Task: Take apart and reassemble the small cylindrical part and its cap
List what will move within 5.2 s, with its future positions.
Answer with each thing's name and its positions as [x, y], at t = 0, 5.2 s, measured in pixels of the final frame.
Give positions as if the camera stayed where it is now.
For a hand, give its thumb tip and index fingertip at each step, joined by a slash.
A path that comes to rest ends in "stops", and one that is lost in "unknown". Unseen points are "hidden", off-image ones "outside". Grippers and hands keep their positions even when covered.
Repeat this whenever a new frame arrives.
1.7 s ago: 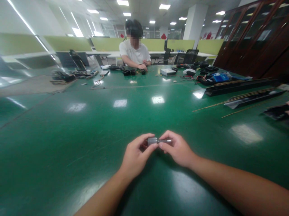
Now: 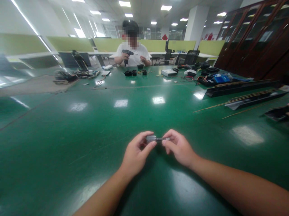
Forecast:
right hand: [162, 142]/[164, 141] [154, 169]/[155, 165]

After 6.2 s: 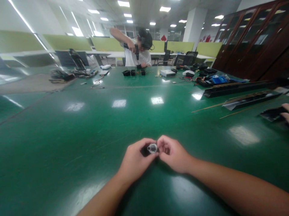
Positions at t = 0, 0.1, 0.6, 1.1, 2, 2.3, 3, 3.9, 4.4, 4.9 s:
small metal cylindrical part with dark shaft: [153, 148] [152, 148] [149, 145] [148, 142] [147, 139] [149, 142] [152, 145] [154, 147] stops
left hand: [156, 153]/[157, 146] [157, 153]/[157, 146] [158, 151]/[153, 144] [156, 146]/[151, 141] [154, 144]/[148, 137] [153, 146]/[149, 140] [154, 148]/[154, 143] [154, 149]/[156, 143] stops
right hand: [160, 156]/[158, 151] [161, 155]/[158, 150] [160, 155]/[157, 149] [158, 150]/[163, 151] [158, 155]/[159, 151] [158, 154]/[159, 151] [157, 155]/[156, 143] [159, 151]/[157, 146] [157, 150]/[156, 146] [156, 151]/[157, 148]

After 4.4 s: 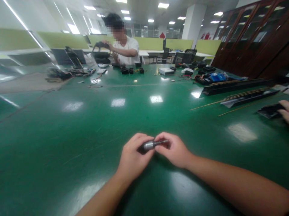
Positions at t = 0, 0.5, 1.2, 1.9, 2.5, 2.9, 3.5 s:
small metal cylindrical part with dark shaft: [152, 145] [153, 146] [153, 145] [152, 145] [150, 144] [148, 143] [147, 141]
left hand: [153, 146]/[155, 141] [151, 147]/[155, 142] [151, 146]/[154, 142] [151, 146]/[154, 141] [150, 145]/[152, 140] [148, 144]/[150, 139] [146, 143]/[148, 138]

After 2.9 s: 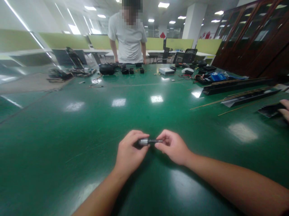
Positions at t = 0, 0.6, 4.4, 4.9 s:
right hand: [155, 146]/[158, 143] [156, 143]/[159, 141] [149, 165]/[151, 165] [149, 165]/[150, 165]

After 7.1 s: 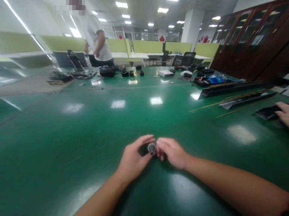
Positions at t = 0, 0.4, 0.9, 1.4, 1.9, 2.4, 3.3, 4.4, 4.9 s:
small metal cylindrical part with dark shaft: [152, 148] [152, 147] [151, 143] [150, 143] [150, 145] [150, 145] [148, 142] [152, 146] [152, 147]
left hand: [153, 151]/[154, 138] [155, 152]/[154, 144] [157, 151]/[153, 145] [156, 150]/[153, 144] [152, 147]/[151, 142] [152, 147]/[151, 141] [151, 146]/[152, 138] [151, 149]/[154, 143] [151, 149]/[154, 143]
right hand: [156, 140]/[159, 154] [157, 141]/[159, 153] [156, 141]/[157, 150] [156, 141]/[157, 150] [155, 143]/[155, 151] [155, 143]/[155, 151] [159, 146]/[158, 135] [156, 150]/[154, 145] [156, 150]/[154, 146]

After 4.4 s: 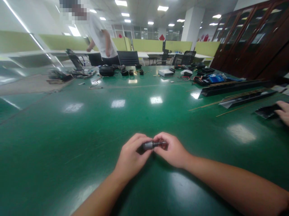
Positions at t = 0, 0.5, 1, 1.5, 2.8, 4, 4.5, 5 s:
small metal cylindrical part with dark shaft: [152, 145] [152, 145] [152, 145] [152, 145] [152, 146] [149, 145] [148, 144] [146, 143]
left hand: [150, 147]/[153, 142] [150, 147]/[153, 142] [150, 147]/[153, 142] [150, 148]/[153, 142] [150, 147]/[152, 143] [147, 146]/[150, 142] [146, 145]/[149, 140] [145, 144]/[147, 139]

